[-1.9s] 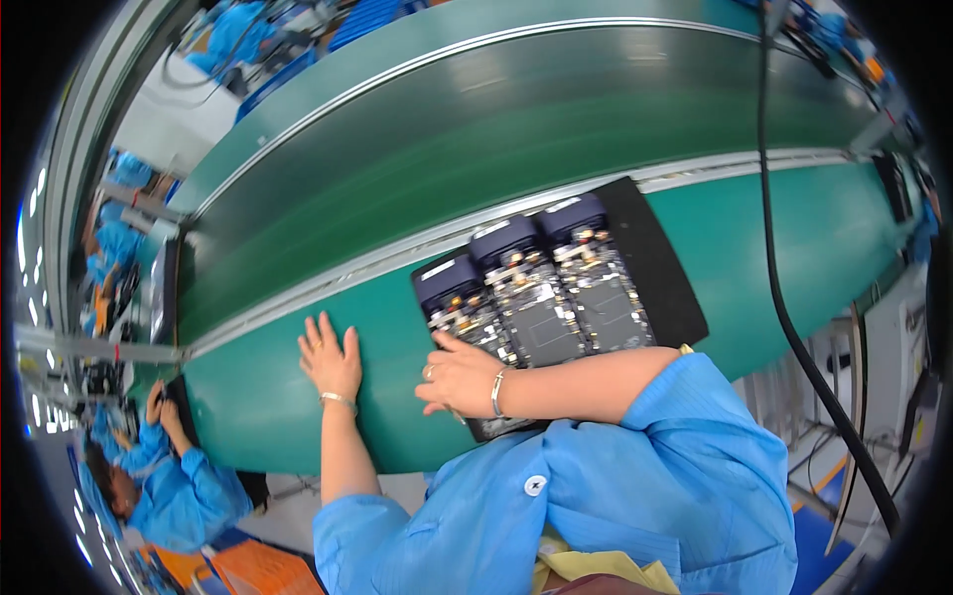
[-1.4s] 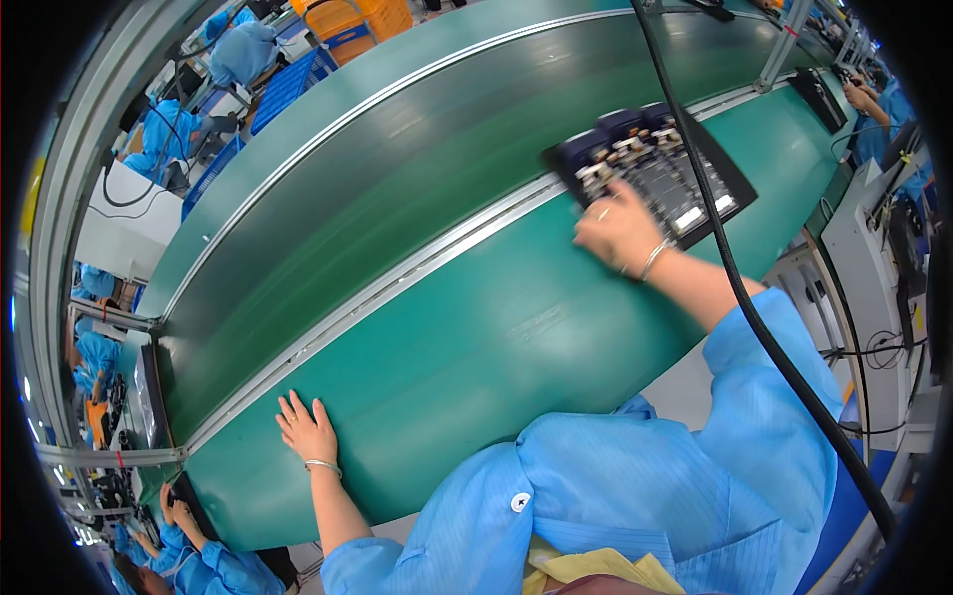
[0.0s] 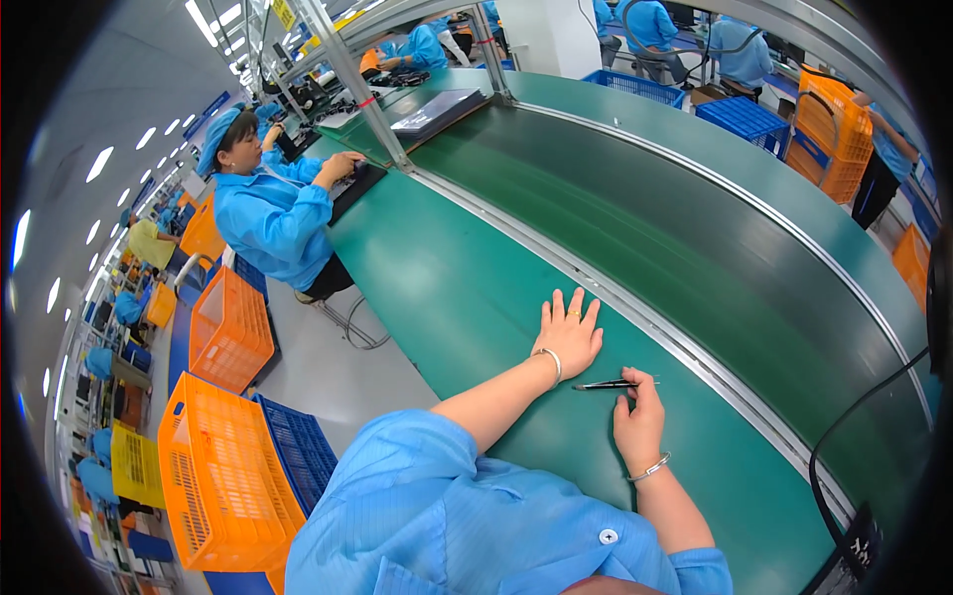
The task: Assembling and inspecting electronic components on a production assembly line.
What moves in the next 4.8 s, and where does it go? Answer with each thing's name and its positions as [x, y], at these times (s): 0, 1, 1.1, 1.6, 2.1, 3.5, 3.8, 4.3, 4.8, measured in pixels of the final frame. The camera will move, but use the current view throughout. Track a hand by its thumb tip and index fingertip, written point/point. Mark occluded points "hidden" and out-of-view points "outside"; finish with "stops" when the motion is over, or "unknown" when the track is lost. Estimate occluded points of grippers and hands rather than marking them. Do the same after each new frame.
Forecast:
black tweezers: [610, 385] [663, 398] [660, 397] [652, 404] stops
right hand: [620, 398]/[627, 379] [646, 383]/[649, 381] [641, 385]/[647, 382] [631, 394]/[642, 394] stops

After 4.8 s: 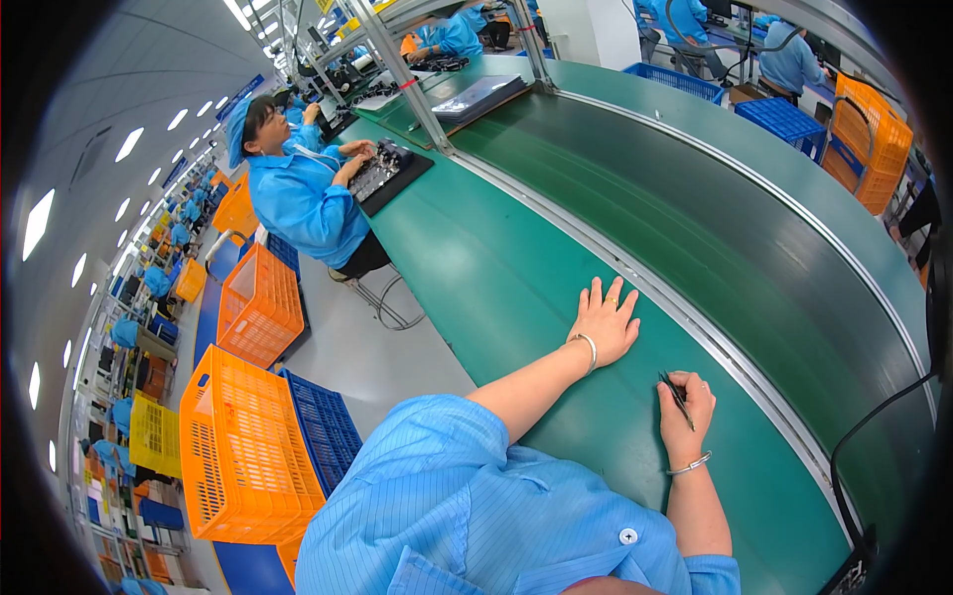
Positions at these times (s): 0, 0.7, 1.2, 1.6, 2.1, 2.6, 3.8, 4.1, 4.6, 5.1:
black tray with three electronic devices: [387, 174] [387, 174] [475, 245] [464, 250] [516, 306] [681, 411] [663, 412] stops
black tweezers: [677, 400] [685, 405] [687, 404] [692, 396] [748, 434] [776, 513] [722, 472] stops
right hand: [661, 389]/[671, 385] [668, 390]/[672, 391] [668, 390]/[673, 391] [674, 383]/[679, 385] [737, 411]/[739, 410] [774, 489]/[779, 494] [714, 442]/[718, 446] stops

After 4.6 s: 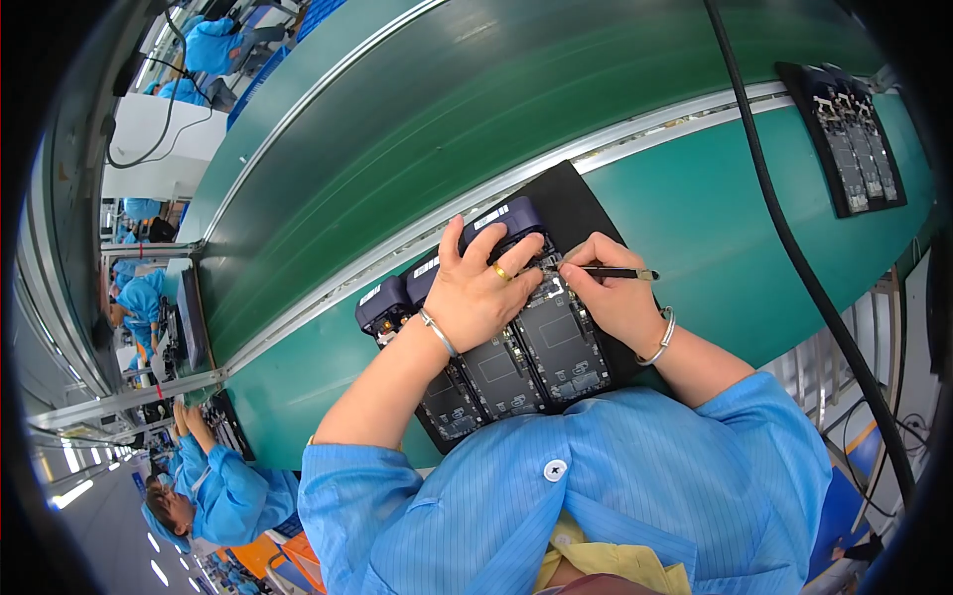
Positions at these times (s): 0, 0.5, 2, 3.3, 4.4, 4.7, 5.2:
black tweezers: [609, 272] [601, 284] [533, 306] [535, 307] [538, 303] [537, 309] [539, 312]
left hand: [524, 288]/[534, 277] [519, 291]/[531, 279] [467, 334]/[474, 317] stops
right hand: [565, 270]/[573, 272] [561, 278]/[571, 279] [495, 309]/[505, 307] stops

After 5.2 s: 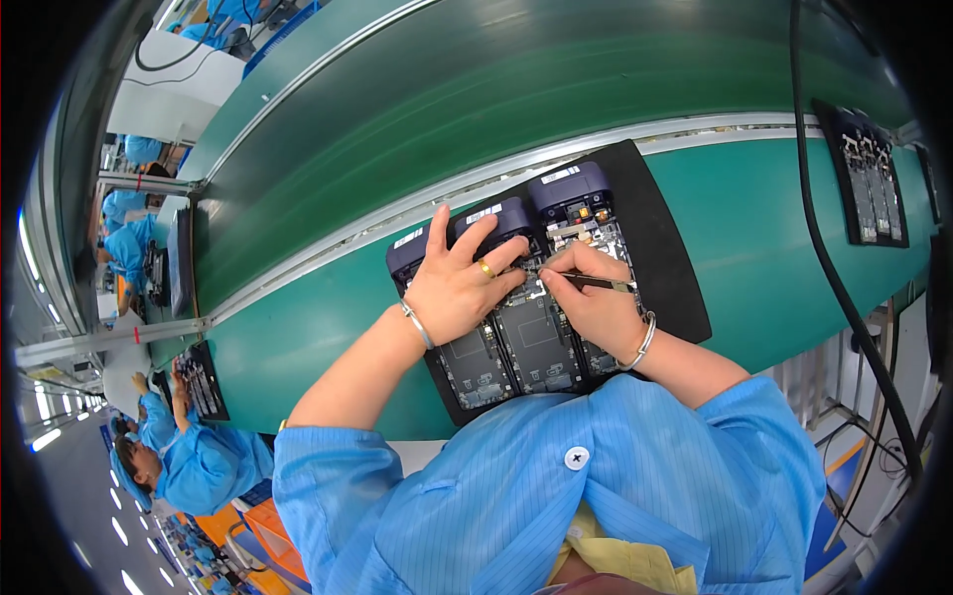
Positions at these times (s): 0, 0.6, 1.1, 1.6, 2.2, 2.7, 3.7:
black tray with three electronic devices: [548, 283] [548, 283] [548, 283] [597, 275] [608, 275] stops
black tweezers: [587, 280] [583, 284] [615, 263] [621, 277] [586, 276] [586, 270] [582, 285]
left hand: [505, 288]/[516, 279] [498, 289]/[520, 279] [453, 291]/[456, 265] [480, 323]/[450, 289] [504, 296]/[521, 275] [505, 290]/[520, 276] [511, 287]/[521, 276]
right hand: [548, 274]/[556, 275] [544, 277]/[552, 277] [565, 261]/[572, 262] [574, 280]/[586, 273] [544, 273]/[559, 272] [541, 267]/[557, 270] [543, 275]/[557, 280]

